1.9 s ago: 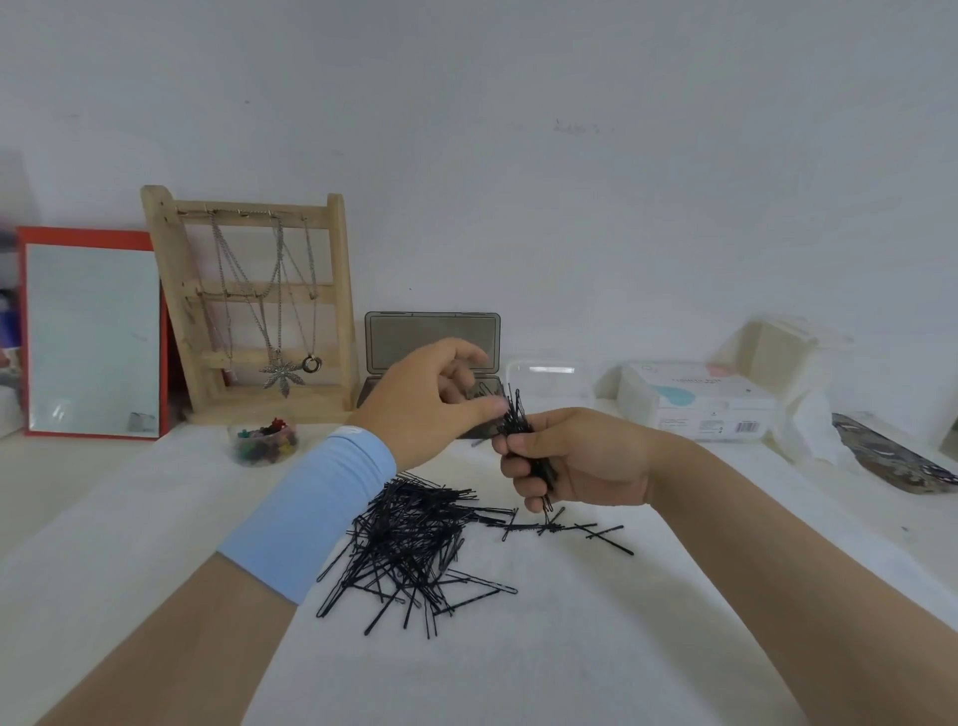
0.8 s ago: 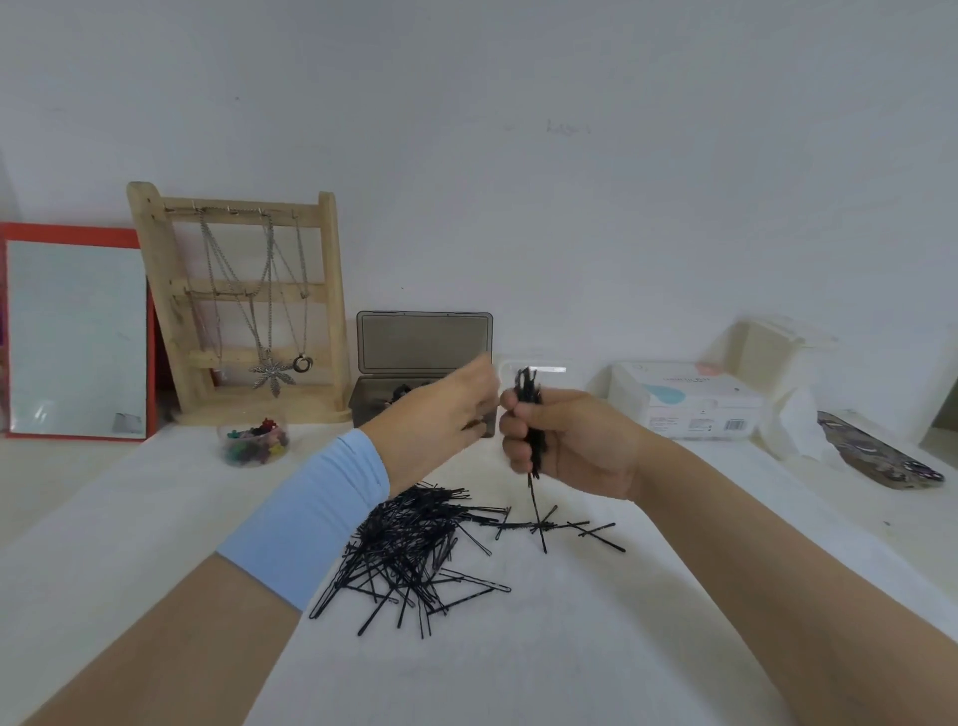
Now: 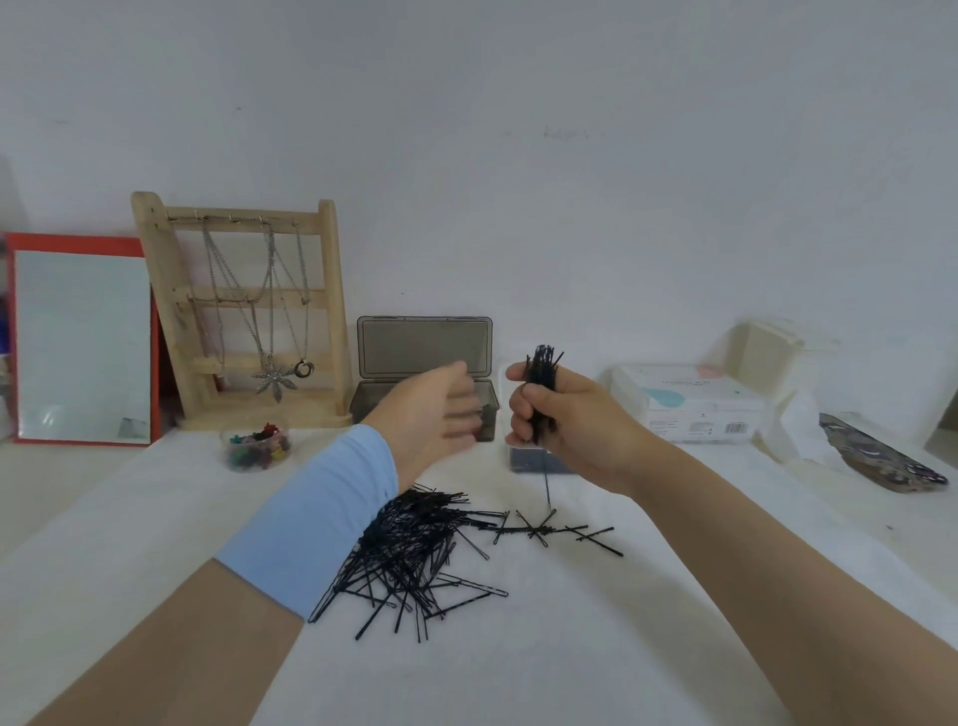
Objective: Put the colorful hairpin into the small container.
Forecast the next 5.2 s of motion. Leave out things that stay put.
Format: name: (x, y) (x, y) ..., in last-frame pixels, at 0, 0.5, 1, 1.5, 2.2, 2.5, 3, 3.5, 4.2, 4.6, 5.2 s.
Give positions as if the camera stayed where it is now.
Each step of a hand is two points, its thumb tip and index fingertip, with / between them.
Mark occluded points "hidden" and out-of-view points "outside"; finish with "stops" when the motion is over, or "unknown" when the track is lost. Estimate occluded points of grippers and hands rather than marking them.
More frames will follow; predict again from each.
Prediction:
bunch of black bobby pins: (540, 392) (548, 398) (554, 432) (554, 432) (554, 432) hidden hidden hidden hidden hidden hidden
left hand: (469, 366)/(481, 386) (517, 361)/(537, 337) (511, 406)/(523, 390) (556, 442)/(551, 433) (545, 534)/(533, 485) (506, 513)/(515, 512) (487, 534)/(489, 498) (469, 614)/(479, 495) (476, 528)/(482, 503) (444, 556)/(443, 484) (445, 528)/(430, 503)
right hand: (521, 392)/(505, 381) (539, 405)/(526, 407) (558, 414)/(540, 394) (598, 394)/(567, 404) (584, 556)/(574, 525) (568, 538)/(558, 532) (544, 536)/(526, 525) (489, 551)/(482, 503) (519, 534)/(508, 526) (463, 529)/(445, 475) (443, 525)/(438, 510)

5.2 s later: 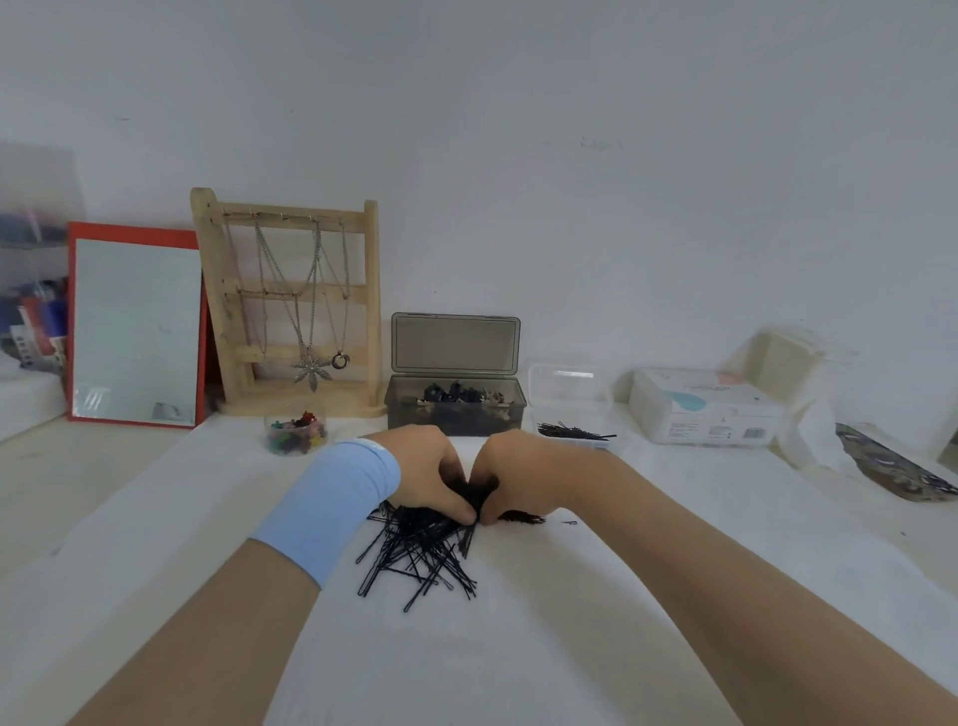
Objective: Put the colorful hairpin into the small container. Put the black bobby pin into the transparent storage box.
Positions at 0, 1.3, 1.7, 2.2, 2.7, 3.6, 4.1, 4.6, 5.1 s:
small round container of colorful hairpins: (295, 433) (295, 433) (295, 433) (304, 428) (400, 428) (467, 442) stops
small dark hair clip: hidden (492, 466) (420, 421) (364, 402) hidden hidden hidden hidden hidden
bunch of black bobby pins: hidden hidden hidden hidden hidden (492, 501) (492, 494) (512, 456) (536, 451)
left hand: (480, 515)/(462, 492) (489, 461)/(498, 456) (416, 396)/(420, 425) (317, 439)/(300, 387) (412, 453)/(406, 398) (491, 532)/(483, 486) (487, 518)/(480, 480) (486, 475)/(481, 457) (455, 480)/(455, 490)
right hand: (477, 512)/(470, 499) (504, 465)/(495, 446) (420, 430)/(426, 426) (381, 408)/(365, 403) (419, 405)/(409, 396) (497, 517)/(492, 500) (499, 498)/(485, 491) (522, 469)/(520, 473) (552, 458)/(532, 475)

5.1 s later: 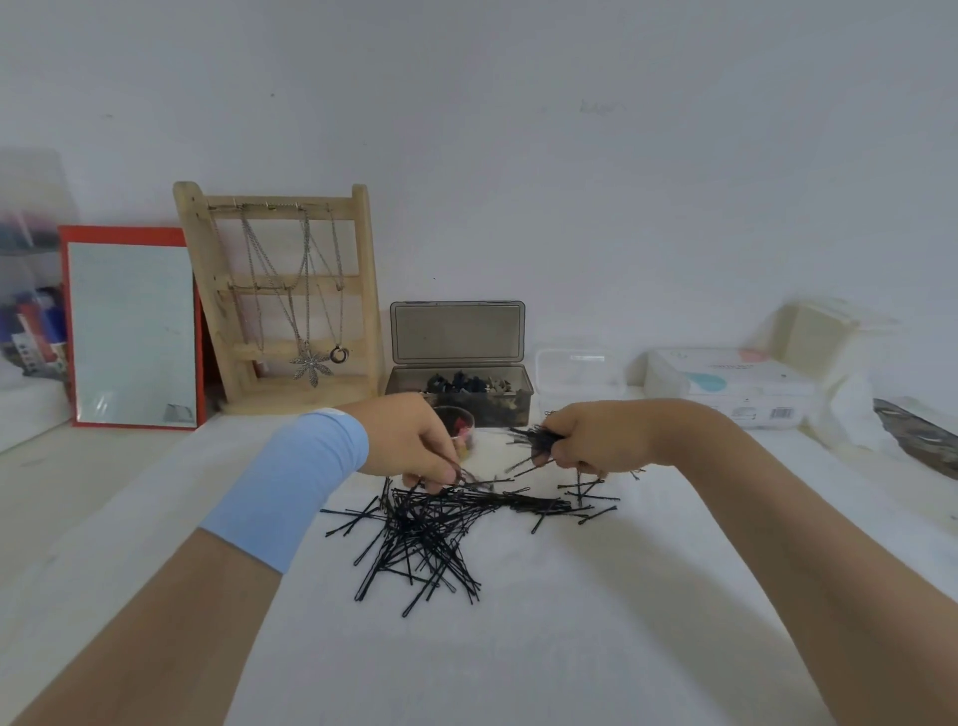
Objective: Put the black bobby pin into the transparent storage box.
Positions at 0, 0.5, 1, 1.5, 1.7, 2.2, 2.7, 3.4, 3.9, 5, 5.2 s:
bunch of black bobby pins: (542, 442) (543, 410) (539, 442) (542, 415) (553, 410) (588, 342) (582, 357) (595, 419) hidden hidden hidden
bunch of black bobby pins: hidden hidden hidden hidden hidden hidden hidden hidden (548, 504) (522, 503) (537, 501)
left hand: (457, 475)/(458, 485) (506, 422)/(499, 347) (494, 382)/(502, 332) (506, 387)/(537, 352) (497, 358)/(508, 331) (522, 354)/(552, 413) (532, 360)/(545, 402) (567, 430)/(573, 388) (484, 399)/(484, 388) (495, 527)/(484, 460) (519, 517)/(520, 464)
right hand: (560, 448)/(538, 467) (525, 403)/(502, 410) (515, 440)/(507, 447) (520, 411)/(511, 415) (529, 396)/(525, 393) (572, 333)/(574, 318) (562, 356)/(557, 347) (610, 406)/(585, 387) (534, 375)/(517, 383) (549, 455)/(547, 463) (610, 491)/(620, 495)

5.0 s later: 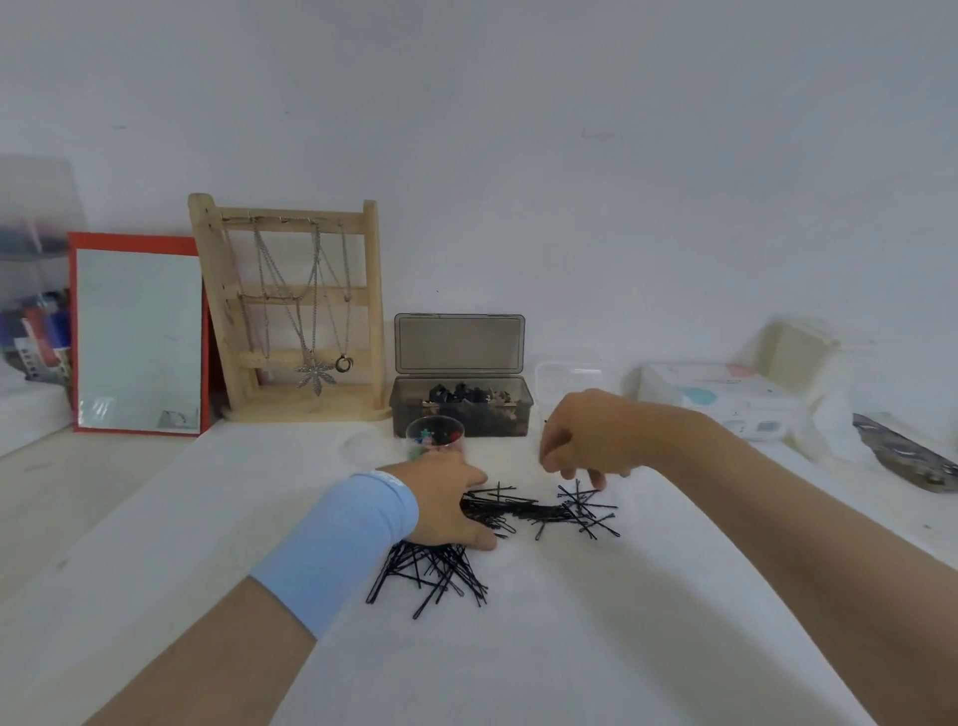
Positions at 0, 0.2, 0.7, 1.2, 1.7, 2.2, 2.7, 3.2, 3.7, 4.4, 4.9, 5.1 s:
bunch of black bobby pins: (524, 510) (538, 509) (555, 509) (558, 510) (534, 507) (525, 505) (522, 501) (522, 498) (552, 461) (555, 446) (564, 461) (563, 459)
left hand: (499, 533)/(487, 468) (522, 524)/(522, 473) (535, 518)/(556, 453) (549, 510)/(559, 485) (529, 521)/(536, 471) (510, 507)/(518, 490) (515, 508)/(518, 499) (513, 500)/(509, 494) (526, 478)/(520, 481) (522, 414)/(546, 389) (543, 426)/(572, 399) (533, 419)/(560, 401)
right hand: (551, 464)/(549, 472) (608, 499)/(618, 504) (582, 541)/(599, 519) (591, 513)/(572, 496) (577, 490)/(542, 480) (546, 508)/(532, 506) (529, 509)/(517, 499) (530, 503)/(529, 498) (556, 472)/(554, 486) (543, 444)/(529, 443) (541, 449)/(538, 446) (543, 446)/(541, 446)

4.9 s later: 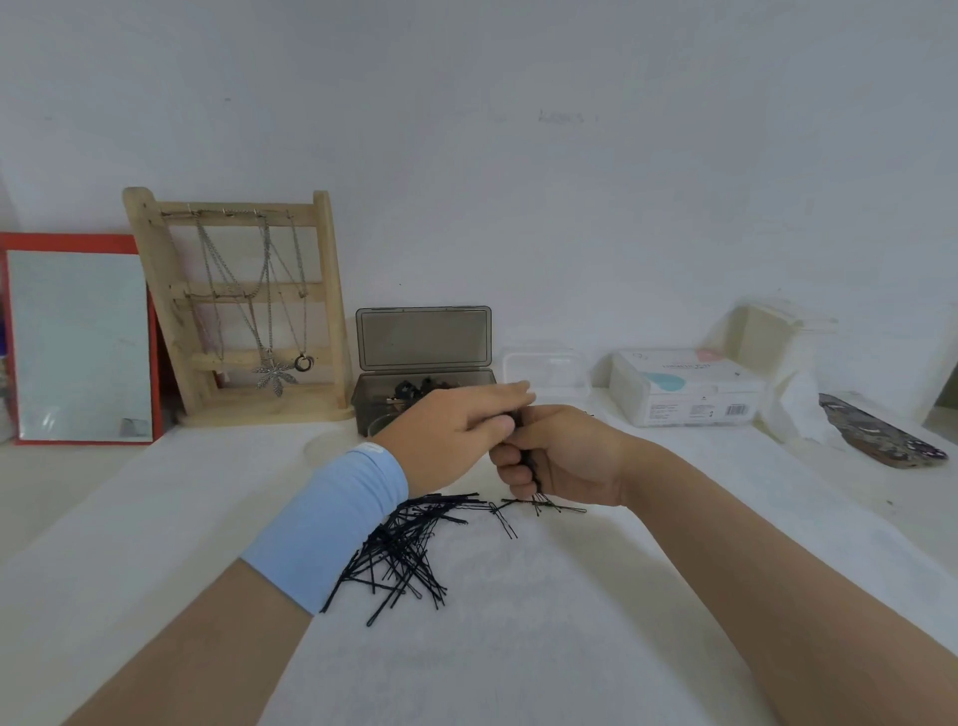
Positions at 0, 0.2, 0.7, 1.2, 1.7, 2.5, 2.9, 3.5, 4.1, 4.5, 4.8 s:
bunch of black bobby pins: (527, 454) (526, 452) (552, 375) (549, 375) (540, 388) (555, 419) (555, 419) (555, 419) hidden hidden hidden
left hand: (502, 419)/(532, 389) (492, 411)/(520, 392) (482, 375)/(537, 432) (475, 377)/(508, 427) (481, 380)/(499, 404) (502, 385)/(518, 374) (535, 411)/(544, 393) (542, 416)/(548, 381) (506, 515)/(506, 481) (451, 539)/(445, 464) (466, 505)/(471, 466)
right hand: (503, 442)/(498, 440) (505, 439)/(501, 439) (537, 368)/(545, 352) (537, 374)/(538, 358) (523, 388)/(517, 378) (556, 402)/(531, 381) (578, 401)/(550, 397) (578, 393)/(561, 402) (538, 508)/(528, 511) (512, 465)/(524, 474) (515, 466)/(500, 459)

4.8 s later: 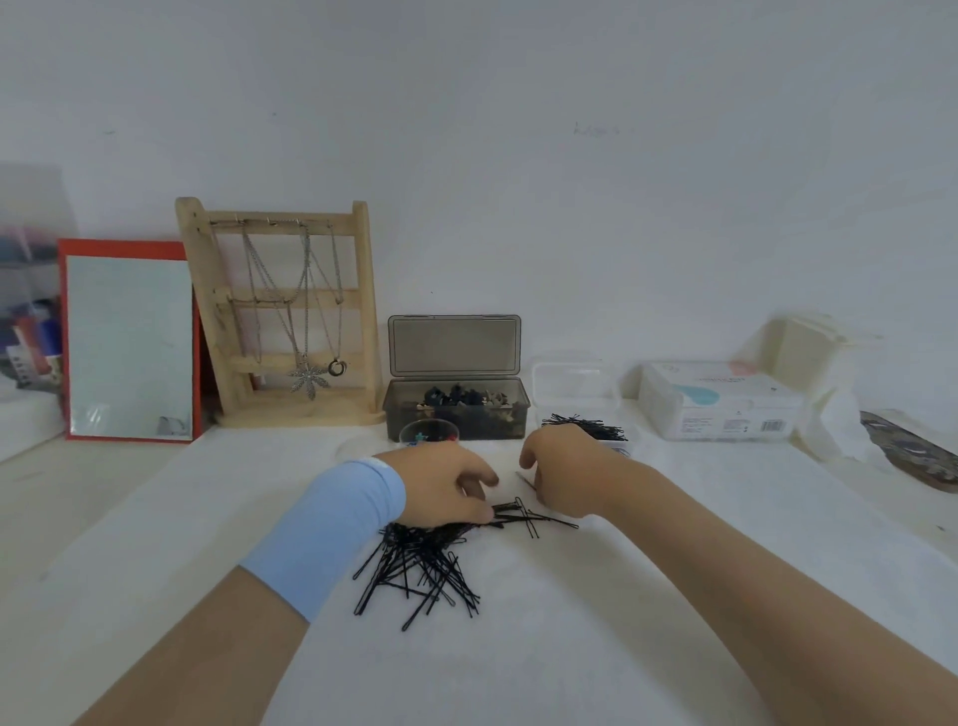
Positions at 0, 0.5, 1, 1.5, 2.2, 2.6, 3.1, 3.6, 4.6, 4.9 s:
bunch of black bobby pins: (494, 515) (499, 515) (480, 517) (479, 514) (485, 517) (481, 515) (473, 514) (505, 479) (498, 486) (516, 460)
left hand: (498, 513)/(502, 474) (490, 531)/(498, 492) (474, 564)/(469, 483) (482, 536)/(486, 498) (472, 555)/(468, 473) (470, 533)/(457, 494) (458, 542)/(460, 494) (481, 483)/(480, 477) (473, 458)/(490, 447) (429, 485)/(448, 475)
right hand: (545, 476)/(530, 468) (530, 539)/(527, 508) (492, 574)/(464, 506) (491, 507)/(501, 503) (526, 530)/(537, 514) (474, 541)/(477, 515) (485, 517)/(472, 502) (519, 483)/(496, 499) (512, 486)/(502, 509) (532, 462)/(523, 486)

